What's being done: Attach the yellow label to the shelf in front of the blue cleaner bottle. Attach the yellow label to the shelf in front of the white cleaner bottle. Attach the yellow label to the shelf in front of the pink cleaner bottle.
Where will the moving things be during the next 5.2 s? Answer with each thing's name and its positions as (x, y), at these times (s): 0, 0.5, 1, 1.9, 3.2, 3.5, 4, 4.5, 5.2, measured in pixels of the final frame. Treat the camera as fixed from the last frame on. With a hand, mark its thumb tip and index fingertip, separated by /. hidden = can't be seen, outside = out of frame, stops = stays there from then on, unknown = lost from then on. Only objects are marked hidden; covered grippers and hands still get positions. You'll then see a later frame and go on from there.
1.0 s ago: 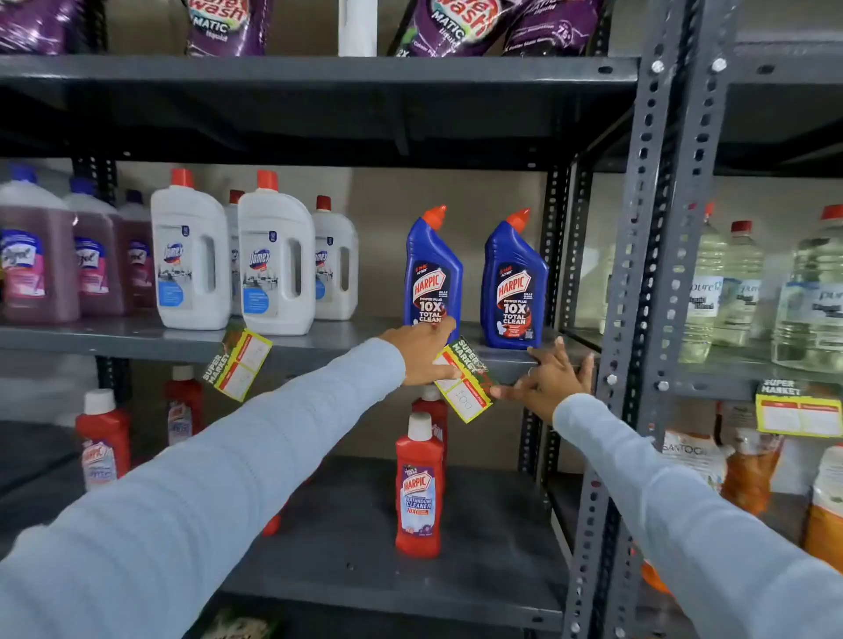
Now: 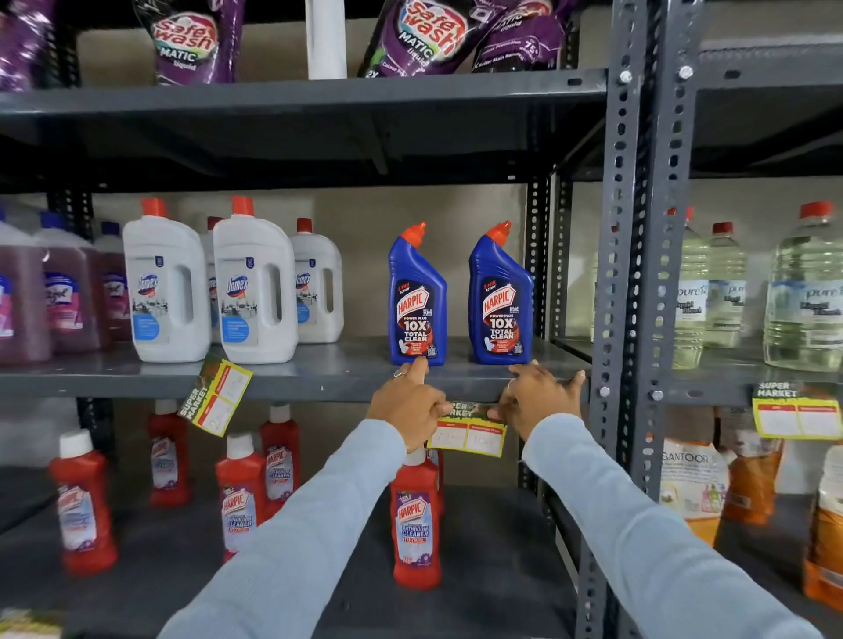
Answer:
yellow price label: (468, 432) (469, 410) (470, 409) (466, 410) (466, 410) (466, 410) (466, 410) hidden hidden
yellow price label: (217, 395) (217, 395) (217, 395) (210, 403) (186, 404) (176, 404) (130, 405) stops
left hand: (449, 403)/(442, 403) (451, 379)/(441, 376) (440, 384)/(430, 355) (191, 415)/(192, 408) (176, 369)/(161, 387) (171, 379)/(133, 380) (19, 376)/(38, 364) outside outside
right hand: (494, 414)/(502, 403) (488, 383)/(510, 385) (509, 380)/(518, 376) (197, 374)/(215, 359) (198, 379)/(226, 383) (209, 381)/(223, 377) (140, 383)/(126, 361) outside/(4, 391) outside

